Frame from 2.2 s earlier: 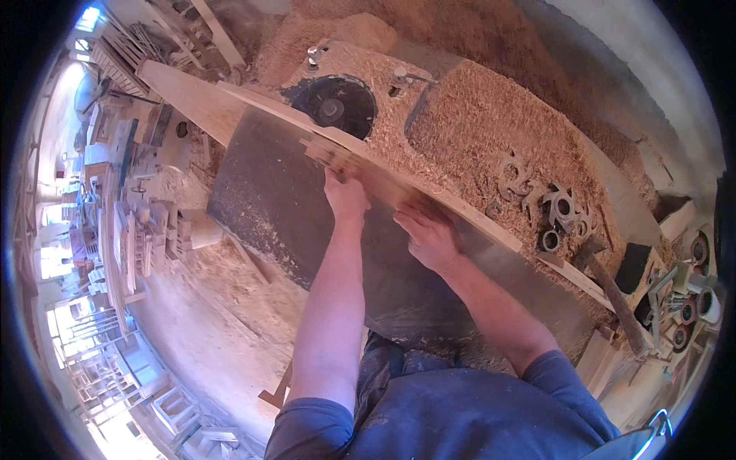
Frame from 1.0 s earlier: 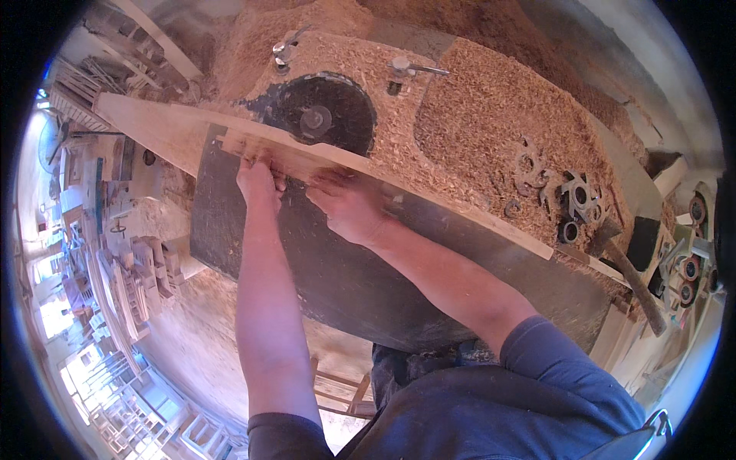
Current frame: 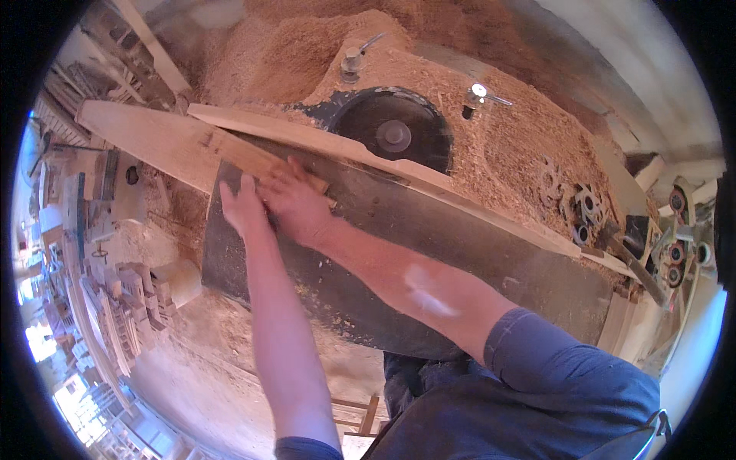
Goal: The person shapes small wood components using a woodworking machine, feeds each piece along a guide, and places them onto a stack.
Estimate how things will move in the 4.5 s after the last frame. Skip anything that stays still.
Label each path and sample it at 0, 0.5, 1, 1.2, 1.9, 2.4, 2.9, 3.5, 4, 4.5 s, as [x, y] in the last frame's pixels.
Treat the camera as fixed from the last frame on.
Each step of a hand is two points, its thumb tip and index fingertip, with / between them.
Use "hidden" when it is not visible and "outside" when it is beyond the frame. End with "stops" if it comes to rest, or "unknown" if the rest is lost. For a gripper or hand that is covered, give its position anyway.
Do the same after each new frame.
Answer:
short wooden rail with tenoned ends: [260, 164] [336, 289] [529, 343] [578, 340] [605, 328] [616, 309] stops
short wooden rail with tenons and a slot: hidden hidden hidden hidden hidden outside outside [490, 459] outside outside
left hand: [243, 177]/[222, 179] [346, 322]/[324, 311] [524, 349]/[517, 331] [572, 348]/[559, 323] [501, 363]/[482, 344] [457, 404]/[439, 398] outside outside outside outside
right hand: [277, 210]/[262, 195] [370, 320]/[359, 289] [549, 369]/[564, 343] [582, 366]/[600, 347] [599, 350]/[624, 336] [564, 352]/[570, 332] [535, 348]/[507, 359] [532, 342]/[514, 343] [524, 349]/[510, 343] [497, 401]/[479, 402]

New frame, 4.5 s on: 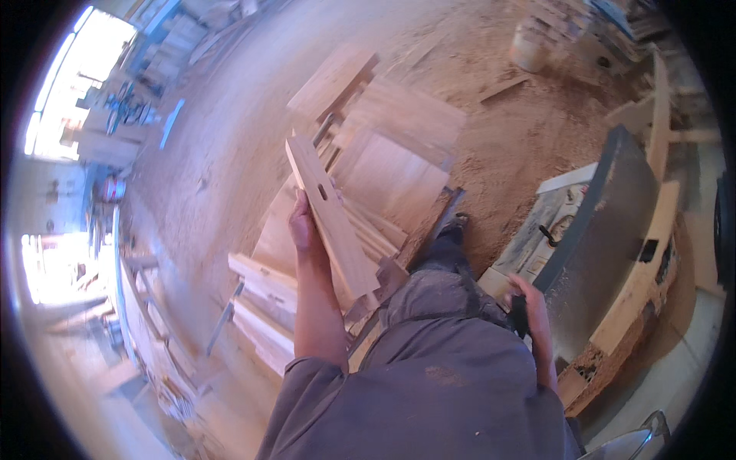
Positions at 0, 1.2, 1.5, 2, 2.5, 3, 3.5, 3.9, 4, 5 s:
short wooden rail with tenons and a slot: [331, 219] [569, 210] [581, 218] [618, 274] [611, 298] [614, 301] [622, 287] [626, 282] [626, 279] [635, 260]
left hand: [301, 189]/[319, 178] [555, 160]/[570, 170] [572, 159]/[584, 173] [615, 253]/[610, 260] [607, 289]/[605, 266] [611, 284]/[609, 269] [620, 270]/[619, 260] [625, 263]/[625, 257] [625, 262]/[624, 255] [638, 232]/[638, 229]
right hand: [512, 294]/[510, 275] [564, 290]/[538, 252] [560, 292]/[555, 262] [572, 315]/[590, 312] [569, 330]/[584, 322] [579, 326]/[592, 318] [590, 308]/[599, 302] [596, 302]/[603, 296] [597, 300]/[604, 294] [614, 266]/[622, 262]

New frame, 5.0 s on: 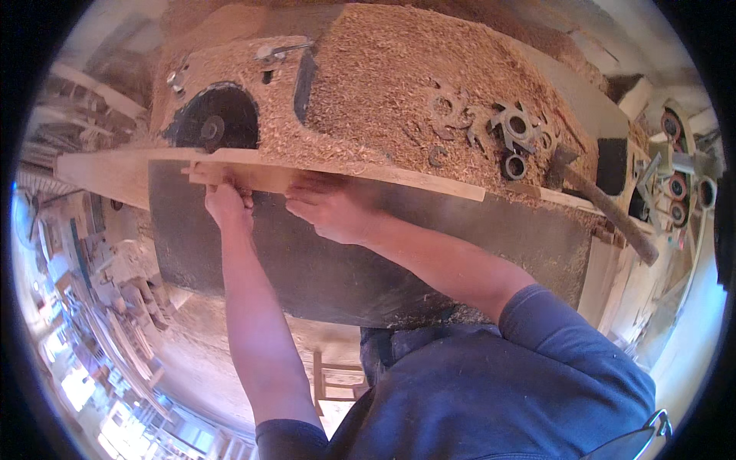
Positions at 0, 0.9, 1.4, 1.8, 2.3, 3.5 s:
short wooden rail with tenons and a slot: [267, 178] [214, 175] [188, 173] [181, 181] [299, 283] [610, 290]
left hand: [225, 171]/[223, 167] [184, 168]/[185, 165] [164, 166]/[170, 168] [172, 168]/[170, 170] [272, 255]/[276, 261] [440, 341]/[410, 324]
right hand: [312, 215]/[293, 205] [245, 207]/[236, 198] [214, 203]/[210, 194] [183, 211]/[180, 200] [315, 298]/[298, 277] [592, 315]/[609, 293]

